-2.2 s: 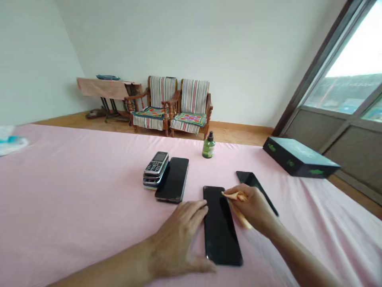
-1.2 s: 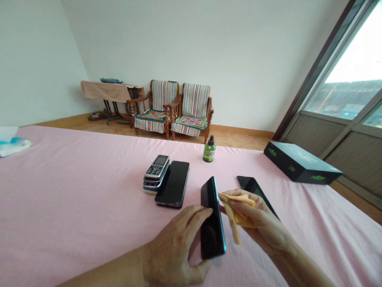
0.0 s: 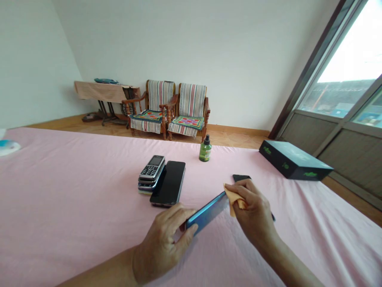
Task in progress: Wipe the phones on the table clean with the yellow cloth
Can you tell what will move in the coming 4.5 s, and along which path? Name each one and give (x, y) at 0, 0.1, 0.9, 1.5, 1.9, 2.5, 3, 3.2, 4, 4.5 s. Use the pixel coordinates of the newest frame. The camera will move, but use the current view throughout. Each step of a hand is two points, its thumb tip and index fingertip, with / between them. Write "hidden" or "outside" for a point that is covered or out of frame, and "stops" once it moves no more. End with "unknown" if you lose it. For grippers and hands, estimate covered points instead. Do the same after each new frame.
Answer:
blue iridescent smartphone: (206, 214) (206, 214) (210, 213) (209, 208) (210, 208) (204, 209) (199, 204) stops
yellow cloth: (235, 201) (229, 205) (243, 195) (212, 223) (196, 243) (226, 204) (234, 204) (233, 205) (233, 202) (228, 208)
left hand: (193, 224)/(203, 214) (194, 223)/(203, 214) (195, 227)/(200, 228) (196, 224)/(198, 227) (197, 224)/(191, 234) (188, 215)/(190, 216) (180, 207)/(182, 207) (178, 205)/(182, 201) (178, 203)/(186, 193) (178, 203)/(184, 193)
right hand: (237, 199)/(223, 186) (232, 204)/(216, 191) (243, 192)/(232, 184) (216, 222)/(198, 207) (205, 240)/(183, 225) (232, 206)/(217, 191) (233, 193)/(225, 185) (231, 190)/(226, 186) (234, 187)/(228, 180) (228, 196)/(230, 206)

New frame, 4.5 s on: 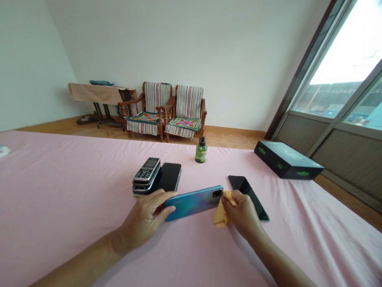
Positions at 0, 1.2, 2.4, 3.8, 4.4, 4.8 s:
blue iridescent smartphone: (193, 203) (189, 214) (193, 210) (206, 192) (199, 203) (202, 205)
yellow cloth: (223, 210) (221, 210) (223, 211) (223, 219) (223, 226) (234, 193)
left hand: (172, 206)/(179, 195) (181, 219)/(181, 219) (180, 214)/(175, 221) (187, 227)/(191, 205) (182, 218)/(189, 213) (184, 217)/(187, 219)
right hand: (222, 197)/(225, 207) (223, 207)/(209, 194) (219, 195)/(220, 206) (217, 195)/(215, 201) (215, 199)/(210, 209) (232, 184)/(230, 177)

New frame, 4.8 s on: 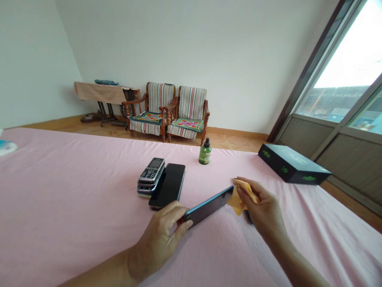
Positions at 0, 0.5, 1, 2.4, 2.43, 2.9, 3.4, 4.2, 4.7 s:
blue iridescent smartphone: (208, 207) (207, 209) (203, 209) (209, 207) (209, 206) (206, 208) (202, 211) (206, 211) (219, 200)
yellow cloth: (240, 196) (236, 198) (210, 219) (237, 203) (237, 203) (232, 201) (217, 215) (226, 216) (247, 215)
left hand: (190, 219)/(193, 221) (191, 220)/(194, 222) (194, 222)/(192, 227) (191, 217)/(189, 224) (191, 217)/(189, 225) (192, 219)/(190, 227) (192, 226)/(185, 236) (195, 221)/(207, 211) (209, 204)/(218, 195)
right hand: (238, 186)/(236, 180) (238, 196)/(228, 185) (220, 220)/(201, 203) (234, 189)/(230, 193) (233, 190)/(231, 194) (230, 197)/(220, 188) (219, 213)/(204, 200) (226, 206)/(218, 195) (252, 211)/(244, 191)

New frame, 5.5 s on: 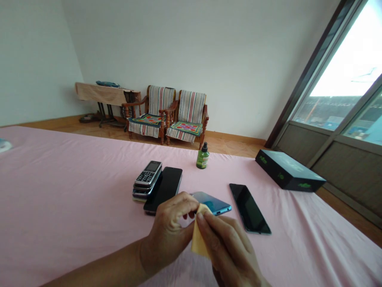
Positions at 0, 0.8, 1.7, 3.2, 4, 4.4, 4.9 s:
blue iridescent smartphone: (209, 203) (208, 200) (210, 214) (201, 234) stops
yellow cloth: (200, 235) (209, 225) (227, 210) (204, 201) (206, 205) (204, 200) (205, 205)
left hand: (207, 215)/(203, 219) (204, 211)/(208, 211) (203, 233)/(211, 227) (195, 279)/(193, 276) (196, 278)/(195, 274) (195, 279)/(194, 274) (194, 278)/(197, 276)
right hand: (213, 242)/(198, 219) (220, 234)/(210, 212) (219, 205)/(212, 204) (206, 203)/(195, 198) (205, 205)/(197, 207) (206, 203)/(195, 198) (207, 206)/(197, 203)

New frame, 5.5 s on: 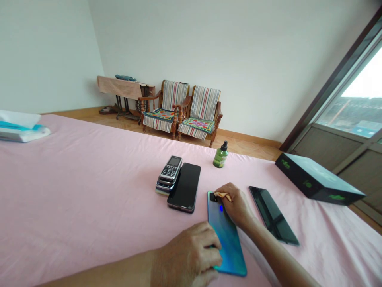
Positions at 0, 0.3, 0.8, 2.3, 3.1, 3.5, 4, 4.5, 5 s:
yellow cloth: (222, 195) (216, 193) (217, 194) (220, 193) (214, 198) (220, 209) (216, 208) (220, 207) (226, 215)
right hand: (224, 197)/(214, 196) (219, 195)/(209, 194) (221, 196)/(210, 195) (222, 196)/(213, 195) (218, 198)/(213, 206) (221, 208)/(213, 213) (219, 209)/(210, 213) (221, 208)/(215, 214) (226, 218)/(221, 224)

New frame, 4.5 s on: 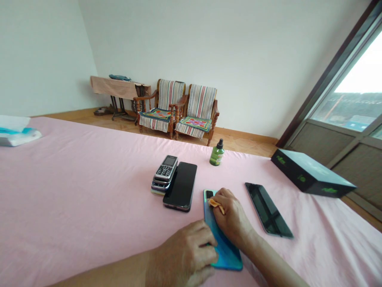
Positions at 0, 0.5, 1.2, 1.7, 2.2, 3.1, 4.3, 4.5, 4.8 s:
yellow cloth: (216, 205) (222, 213) (217, 204) (219, 203) (219, 205) (216, 205) (220, 205) (215, 206) (216, 206)
right hand: (217, 205)/(211, 212) (222, 215)/(217, 222) (219, 204)/(212, 210) (219, 204)/(213, 210) (219, 206)/(214, 211) (218, 206)/(212, 211) (219, 205)/(214, 212) (218, 206)/(211, 212) (217, 205)/(211, 213)

